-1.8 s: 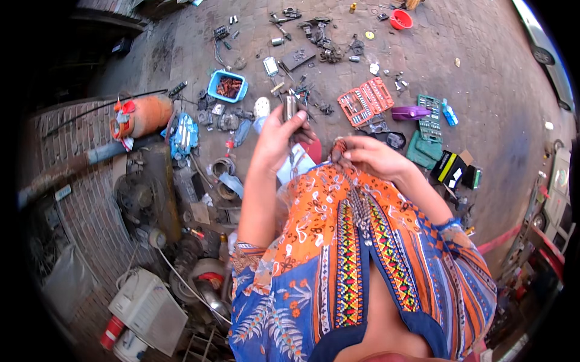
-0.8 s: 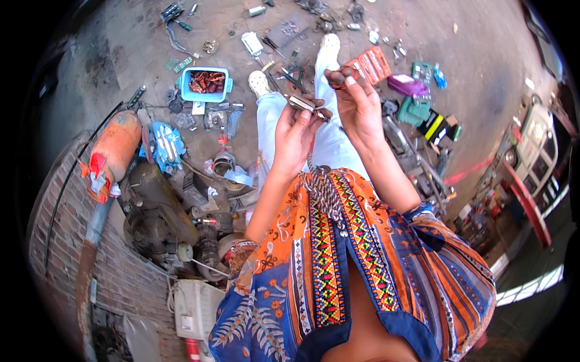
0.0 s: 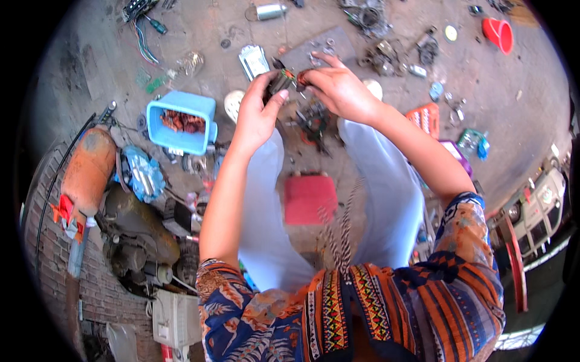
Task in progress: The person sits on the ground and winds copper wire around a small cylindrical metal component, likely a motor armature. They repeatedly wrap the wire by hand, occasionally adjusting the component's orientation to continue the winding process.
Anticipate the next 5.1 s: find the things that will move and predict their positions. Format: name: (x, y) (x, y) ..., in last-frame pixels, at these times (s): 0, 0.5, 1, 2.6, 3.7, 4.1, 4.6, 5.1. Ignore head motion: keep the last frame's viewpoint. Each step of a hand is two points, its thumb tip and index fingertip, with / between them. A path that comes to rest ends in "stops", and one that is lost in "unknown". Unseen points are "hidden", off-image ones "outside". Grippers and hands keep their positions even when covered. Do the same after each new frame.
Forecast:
metal motor armature: (280, 83) (257, 57) (287, 279) (316, 258) (327, 258) (316, 258) (322, 260) (336, 263)
coil of copper wire: (303, 81) (272, 64) (301, 294) hidden (339, 267) (336, 273) (355, 274) (366, 275)
left hand: (286, 93)/(280, 76) (259, 64)/(259, 52) (293, 278)/(289, 275) (322, 260)/(316, 256) (328, 258)/(327, 258) (323, 262)/(322, 253) (318, 266)/(327, 257) (331, 266)/(339, 262)
right hand: (310, 88)/(306, 82) (274, 68)/(271, 68) (305, 295)/(299, 292) (329, 258)/(328, 258) (342, 268)/(342, 266) (338, 274)/(340, 272) (368, 277)/(363, 276) (384, 277)/(374, 279)

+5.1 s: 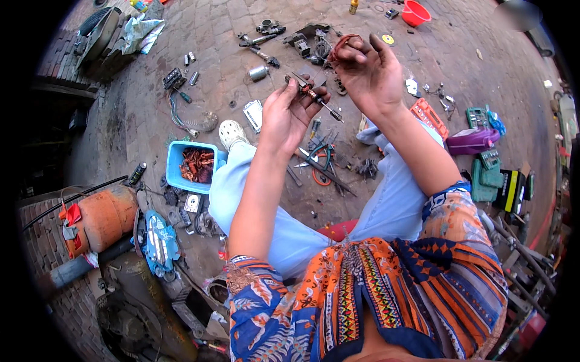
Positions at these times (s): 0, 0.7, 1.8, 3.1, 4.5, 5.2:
metal motor armature: (303, 87) (305, 93) (288, 100) (293, 89) (291, 116) (282, 113)
coil of copper wire: (343, 47) (388, 39) (337, 102) (365, 63) (380, 70) (371, 86)
left hand: (289, 80)/(305, 81) (308, 100)/(309, 88) (288, 101)/(287, 90) (286, 89)/(300, 73) (292, 108)/(299, 108) (279, 102)/(290, 108)
right hand: (374, 37)/(363, 47) (407, 28)/(401, 38) (319, 117)/(328, 111) (374, 36)/(386, 64) (392, 46)/(398, 72) (368, 65)/(371, 89)

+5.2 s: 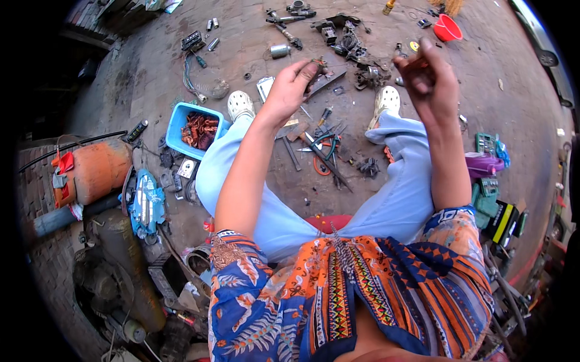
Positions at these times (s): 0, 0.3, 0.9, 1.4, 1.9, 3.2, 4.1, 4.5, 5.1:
metal motor armature: (314, 74) (270, 69) (265, 70) (283, 77) (249, 70) (280, 90) (298, 85) (292, 75) (309, 79)
coil of copper wire: (416, 65) (412, 72) (404, 87) (450, 69) (447, 71) (469, 56) (408, 37) (373, 85) (343, 81)
left hand: (314, 61)/(323, 72) (256, 60)/(276, 64) (259, 56)/(275, 59) (288, 84)/(276, 69) (249, 58)/(260, 57) (283, 92)/(281, 79) (301, 91)/(303, 72) (295, 83)/(298, 64) (312, 86)/(310, 66)
right hand: (417, 45)/(415, 68) (362, 119)/(383, 131) (413, 64)/(403, 77) (464, 47)/(461, 63) (460, 49)/(466, 72) (493, 65)/(476, 49) (393, 54)/(399, 37) (408, 72)/(385, 73) (342, 80)/(342, 82)

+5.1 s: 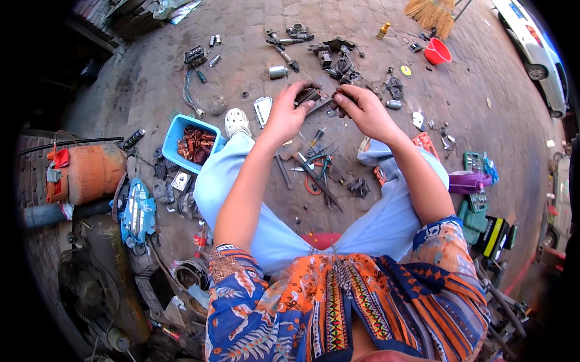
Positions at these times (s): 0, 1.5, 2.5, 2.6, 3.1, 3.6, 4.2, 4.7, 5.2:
metal motor armature: (307, 96) (294, 77) (271, 79) (265, 79) (246, 76) (251, 81) (295, 84) (320, 105) (311, 93)
coil of copper wire: (338, 98) (354, 101) (385, 112) (376, 116) (376, 114) (356, 128) (349, 108) (399, 84) (381, 92)
left hand: (310, 103)/(309, 84) (288, 71)/(297, 70) (285, 88)/(278, 73) (283, 86)/(272, 72) (245, 73)/(252, 70) (234, 71)/(247, 70) (306, 81)/(309, 79) (325, 109)/(323, 104) (309, 101)/(305, 87)
right hand: (338, 97)/(337, 99) (359, 92)/(351, 104) (392, 107)/(382, 119) (383, 110)/(377, 124) (387, 105)/(388, 122) (371, 110)/(364, 125) (340, 116)/(351, 105) (406, 63)/(412, 87) (384, 73)/(385, 90)

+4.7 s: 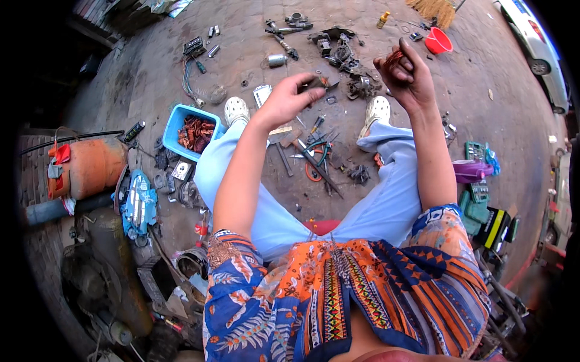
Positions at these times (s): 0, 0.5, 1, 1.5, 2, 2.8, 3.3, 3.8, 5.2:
metal motor armature: (314, 85) (306, 75) (316, 75) (316, 72) (327, 75) (282, 45) (291, 56) (290, 62) (367, 95)
coil of copper wire: (392, 62) (375, 70) (356, 44) (342, 70) (352, 75) (337, 77) (351, 83) (350, 79) (381, 96)
orange-handled scissors: (315, 167) (315, 167) (315, 167) (315, 167) (315, 167) (315, 167) (315, 167) (315, 167) (323, 143)
left hand: (319, 89)/(318, 84) (303, 82)/(299, 69) (318, 83)/(311, 64) (324, 80)/(320, 60) (330, 79)/(338, 71) (270, 38)/(292, 39) (298, 54)/(304, 51) (292, 56)/(299, 53) (340, 120)/(342, 124)
right hand: (399, 41)/(406, 65) (377, 51)/(378, 68) (352, 63)/(352, 36) (340, 70)/(337, 73) (361, 67)/(350, 77) (337, 74)/(337, 84) (353, 80)/(348, 89) (352, 74)/(346, 80) (382, 92)/(382, 100)

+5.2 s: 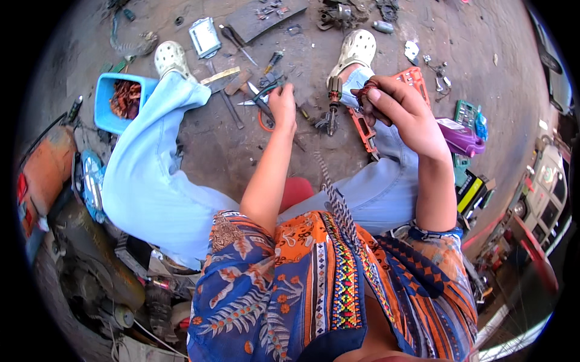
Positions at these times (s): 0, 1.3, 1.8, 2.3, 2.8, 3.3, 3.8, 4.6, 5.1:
metal motor armature: (334, 92) (368, 240) (381, 238) (268, 261) (331, 361) (127, 140) (188, 141) (137, 214) (43, 171)
coil of copper wire: (366, 100) (426, 220) (407, 225) (404, 287) hidden outside hidden (167, 293) (170, 341)
orange-handled scissors: (268, 112) (322, 108) (293, 107) (274, 107) stops
left hand: (291, 87)/(294, 91) (349, 200)/(343, 188) (301, 179)/(315, 172) (222, 301)/(257, 228) unknown
right hand: (371, 92)/(366, 105) (426, 231)/(409, 213) (414, 233)/(397, 218) (397, 302)/(396, 279) unknown

